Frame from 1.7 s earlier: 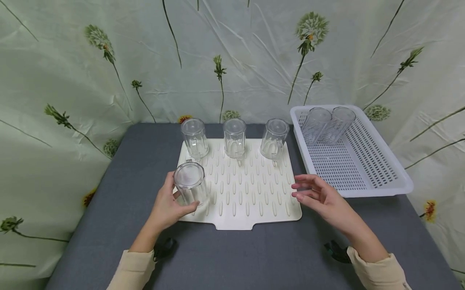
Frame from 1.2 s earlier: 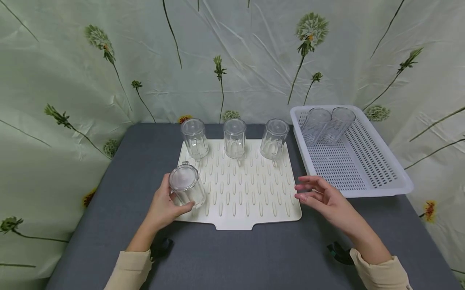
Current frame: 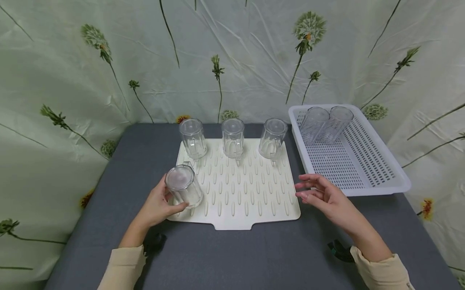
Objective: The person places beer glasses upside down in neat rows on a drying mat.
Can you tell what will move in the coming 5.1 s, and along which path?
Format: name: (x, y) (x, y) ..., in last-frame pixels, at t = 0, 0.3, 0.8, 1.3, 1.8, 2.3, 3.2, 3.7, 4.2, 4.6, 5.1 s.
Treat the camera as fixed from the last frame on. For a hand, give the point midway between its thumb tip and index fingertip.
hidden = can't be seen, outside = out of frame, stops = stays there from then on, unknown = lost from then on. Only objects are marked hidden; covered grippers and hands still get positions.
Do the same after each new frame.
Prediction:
left hand: (181, 189) (182, 189) (180, 188) (179, 189) (166, 185) (152, 186) (203, 216) (221, 223) (226, 227) stops
right hand: (300, 188) (300, 188) (300, 187) (300, 184) (307, 172) (317, 160) (332, 124) (328, 112) (319, 108) stops

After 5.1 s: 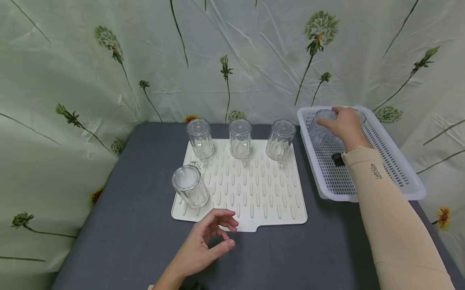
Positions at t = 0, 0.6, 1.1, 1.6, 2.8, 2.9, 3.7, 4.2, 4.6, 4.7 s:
clear glass beer mug: (323, 128) (322, 129) (323, 131) (326, 133) (333, 131) (334, 130) (343, 128) (347, 125) (339, 129) (334, 132)
left hand: (231, 231) (229, 228) (229, 227) (233, 227) (234, 226) (235, 225) (238, 223) (242, 216) (245, 207) (246, 203)
right hand: (327, 112) (325, 115) (326, 118) (329, 122) (343, 115) (345, 114) (358, 113) (362, 110) (357, 114) (353, 118)

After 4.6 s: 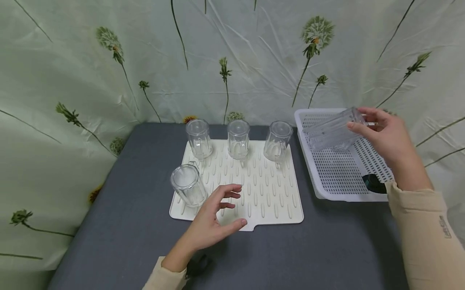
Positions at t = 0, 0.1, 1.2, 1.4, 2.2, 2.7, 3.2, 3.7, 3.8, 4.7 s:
clear glass beer mug: (334, 130) (329, 133) (298, 160) (292, 167) (277, 177) (268, 180) (264, 182) (260, 184) (258, 184) (242, 186)
left hand: (243, 205) (243, 201) (251, 178) (253, 178) (260, 184) (260, 189) (257, 192) (254, 193) (253, 192) (240, 192)
right hand: (352, 116) (347, 119) (313, 146) (305, 151) (282, 164) (273, 168) (265, 172) (263, 175) (264, 175) (281, 168)

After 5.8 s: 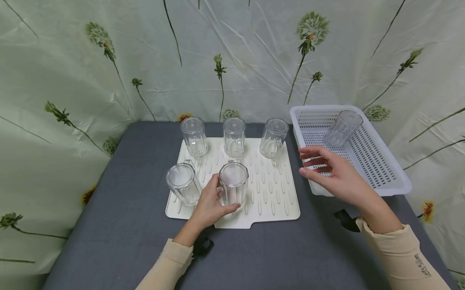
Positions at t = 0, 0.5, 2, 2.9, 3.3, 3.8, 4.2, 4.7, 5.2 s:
left hand: (232, 192) (233, 192) (232, 191) (230, 191) (226, 196) (225, 213) (237, 226) (250, 228) (255, 232)
right hand: (299, 162) (305, 161) (309, 158) (324, 146) (335, 138) (350, 125) (359, 119) (354, 111) (351, 111)

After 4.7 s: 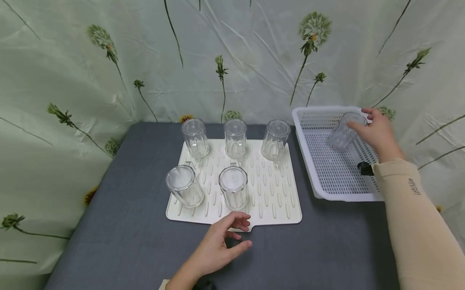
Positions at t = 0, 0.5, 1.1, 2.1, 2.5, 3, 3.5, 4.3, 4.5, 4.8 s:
clear glass beer mug: (347, 131) (345, 131) (345, 132) (342, 137) (343, 139) (345, 139) (344, 139) (345, 141) stops
left hand: (250, 232) (255, 235) (255, 235) (255, 233) (256, 232) (257, 230) (261, 228) (265, 219) (267, 217) (268, 213)
right hand: (358, 112) (355, 112) (353, 116) (354, 122) (358, 126) (360, 127) (360, 126) (364, 129) stops

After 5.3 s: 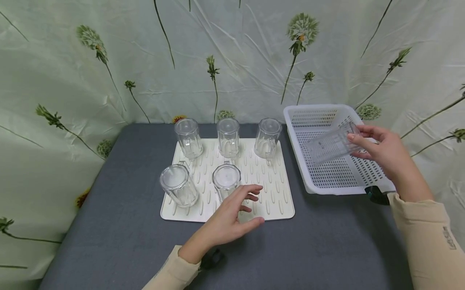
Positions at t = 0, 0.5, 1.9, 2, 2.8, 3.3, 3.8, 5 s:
clear glass beer mug: (333, 143) (327, 151) (305, 180) (302, 182) (294, 186) (292, 186) (290, 188) (284, 187)
left hand: (263, 205) (268, 202) (279, 193) (280, 193) (280, 196) stops
right hand: (350, 133) (346, 139) (318, 166) (316, 167) (306, 171) (303, 171) (300, 173) (297, 177)

